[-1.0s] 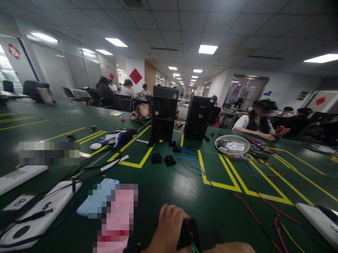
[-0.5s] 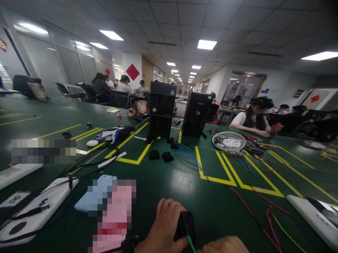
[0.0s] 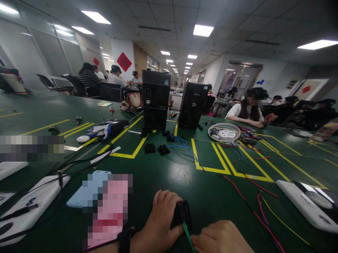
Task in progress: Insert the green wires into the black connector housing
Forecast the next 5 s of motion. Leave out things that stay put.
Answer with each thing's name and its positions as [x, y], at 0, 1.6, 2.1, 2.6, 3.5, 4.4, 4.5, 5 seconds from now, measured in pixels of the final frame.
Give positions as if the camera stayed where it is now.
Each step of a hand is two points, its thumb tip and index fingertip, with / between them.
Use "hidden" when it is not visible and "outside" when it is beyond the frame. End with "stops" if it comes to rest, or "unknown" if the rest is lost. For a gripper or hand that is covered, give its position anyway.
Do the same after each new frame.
green wire: [189, 235] hidden hidden [192, 227] [193, 242] [195, 247] [194, 247] [192, 243]

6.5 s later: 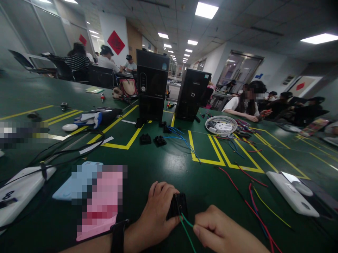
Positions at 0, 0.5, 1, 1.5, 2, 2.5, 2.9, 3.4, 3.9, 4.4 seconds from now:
green wire: [191, 225] [192, 225] [190, 232] [191, 225] [192, 225] [191, 231] [190, 225] [196, 225] [190, 235] [191, 236]
right hand: [196, 231]/[210, 246] [196, 233]/[211, 244] [200, 243]/[211, 247] [196, 232]/[211, 240] [195, 234]/[211, 241] [201, 242]/[213, 244] [194, 233]/[208, 246] [200, 231]/[213, 247] [199, 248]/outside [195, 249]/outside

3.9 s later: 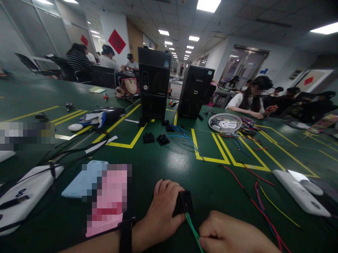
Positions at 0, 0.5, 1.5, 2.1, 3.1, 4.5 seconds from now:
green wire: [196, 233] [196, 234] [199, 226] [199, 225] [187, 217] [202, 237]
left hand: [183, 213]/[186, 197] [184, 215]/[186, 198] [185, 214]/[187, 198] [184, 215]/[186, 199] [179, 215]/[184, 195] [176, 211]/[184, 194]
right hand: [205, 246]/outside [202, 247]/outside [201, 230]/[220, 243] [201, 230]/[218, 247] [186, 220]/[194, 230] [185, 216]/[182, 228]

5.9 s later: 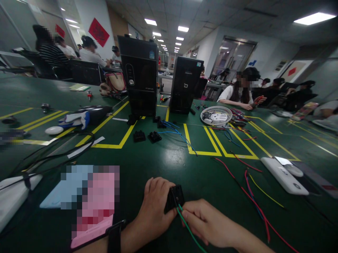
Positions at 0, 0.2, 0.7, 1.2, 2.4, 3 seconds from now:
green wire: [185, 216] [186, 220] [202, 189] [192, 167] [163, 137] [163, 137]
left hand: [174, 205]/[177, 192] [175, 205]/[177, 191] [175, 206]/[178, 191] [173, 209]/[177, 184] [178, 203]/[178, 183] [180, 209]/[178, 183]
right hand: [182, 211]/[188, 229] [185, 227]/[187, 242] [203, 190]/[204, 200] [194, 168]/[190, 168] [158, 138]/[160, 135] [155, 139]/[156, 136]

